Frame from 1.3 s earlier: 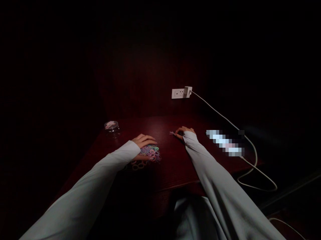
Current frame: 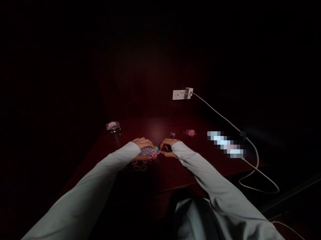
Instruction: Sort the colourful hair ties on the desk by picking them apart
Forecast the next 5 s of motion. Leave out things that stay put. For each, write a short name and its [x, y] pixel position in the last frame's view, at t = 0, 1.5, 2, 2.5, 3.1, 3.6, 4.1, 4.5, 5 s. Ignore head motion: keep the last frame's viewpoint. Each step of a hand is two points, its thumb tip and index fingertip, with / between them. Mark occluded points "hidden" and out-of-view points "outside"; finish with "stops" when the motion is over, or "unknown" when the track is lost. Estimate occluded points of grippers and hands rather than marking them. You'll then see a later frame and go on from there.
left hand: [151, 157]/[155, 149] [152, 153]/[154, 145] [155, 150]/[157, 145] [154, 147]/[153, 148] [152, 152]/[152, 145] [153, 143]/[153, 146] [151, 141]/[150, 146] [151, 139]/[148, 144] [151, 137]/[147, 145]
right hand: [162, 152]/[161, 150] [163, 152]/[163, 151] [161, 149]/[161, 147] [159, 147]/[160, 145] [159, 147]/[160, 145] [155, 148]/[156, 147] [153, 144]/[156, 144] [153, 137]/[156, 145] [152, 140]/[155, 145]

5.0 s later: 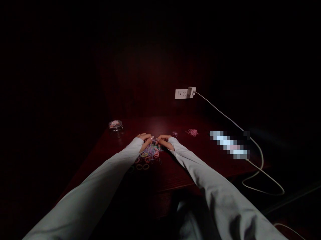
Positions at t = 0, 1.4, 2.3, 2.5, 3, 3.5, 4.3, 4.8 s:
small pink hair tie: [156, 139] [184, 128] hidden hidden hidden hidden hidden hidden
small purple hair tie: hidden [151, 137] [152, 139] [153, 138] [153, 137] [178, 128] [171, 134] hidden
right hand: [154, 138]/[157, 144] [185, 127]/[185, 131] [167, 132]/[168, 135] [153, 138]/[154, 141] [151, 137]/[153, 142] [178, 126]/[177, 129] [171, 133]/[173, 131] [173, 134]/[172, 132]

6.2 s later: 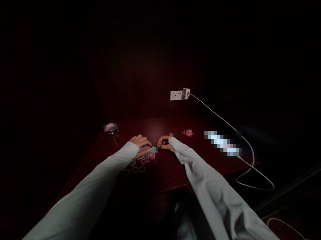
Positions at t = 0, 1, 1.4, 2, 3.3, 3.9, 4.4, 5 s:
right hand: [159, 146]/[158, 146] [158, 146]/[158, 145] [155, 146]/[158, 145] [153, 148]/[156, 147] [153, 147]/[153, 148] stops

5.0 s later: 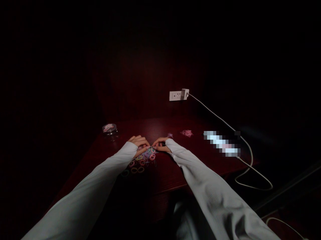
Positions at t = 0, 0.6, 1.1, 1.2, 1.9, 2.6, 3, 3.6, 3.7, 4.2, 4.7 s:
small purple hair tie: [151, 147] [152, 147] [169, 129] [169, 132] hidden hidden hidden hidden hidden hidden hidden
left hand: [149, 146]/[148, 148] [149, 146]/[147, 148] [148, 146]/[146, 149] [148, 146]/[146, 150] [148, 149]/[146, 148] [146, 152]/[148, 150] [144, 149]/[147, 149] [145, 149]/[148, 149] [145, 149]/[148, 149] [147, 151]/[154, 147] [146, 150]/[150, 150]
right hand: [151, 148]/[152, 147] [152, 148]/[153, 148] [169, 131]/[169, 133] [171, 132]/[172, 134] [156, 140]/[154, 139] [157, 150]/[154, 146] [155, 152]/[154, 147] [152, 147]/[155, 145] [151, 147]/[155, 145] [150, 150]/[152, 148] [155, 146]/[155, 144]

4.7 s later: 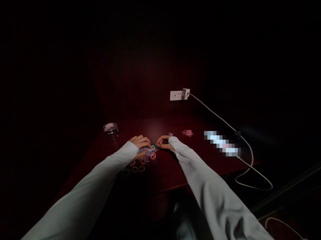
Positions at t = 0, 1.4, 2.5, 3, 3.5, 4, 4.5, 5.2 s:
left hand: [146, 149]/[151, 149] [146, 149]/[151, 149] [149, 144]/[147, 148] [149, 145]/[147, 148] [148, 143]/[146, 146] [149, 144]/[147, 147] [149, 144]/[146, 148] [147, 142]/[147, 145]

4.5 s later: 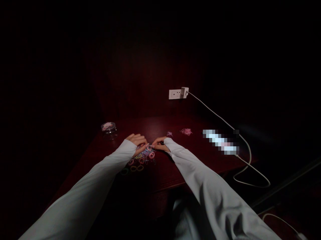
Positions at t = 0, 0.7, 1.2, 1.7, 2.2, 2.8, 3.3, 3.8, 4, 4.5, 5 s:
small purple hair tie: [150, 145] [151, 144] [169, 130] hidden hidden hidden hidden hidden hidden hidden hidden
left hand: [148, 143]/[145, 147] [146, 141]/[145, 144] [146, 143]/[144, 145] [145, 143]/[145, 142] [128, 135]/[136, 131] [138, 172]/[140, 142] [135, 134]/[139, 138] [132, 133]/[134, 134] [136, 136]/[137, 134] [137, 136]/[138, 135] [136, 135]/[138, 136]
right hand: [149, 146]/[151, 147] [150, 146]/[152, 146] [169, 131]/[171, 133] [170, 128]/[170, 133] [142, 160]/[139, 140] [138, 162]/[134, 141] [143, 141]/[142, 142] [141, 149]/[136, 142] [140, 148]/[136, 142] [138, 139]/[139, 139] [138, 140]/[138, 141]

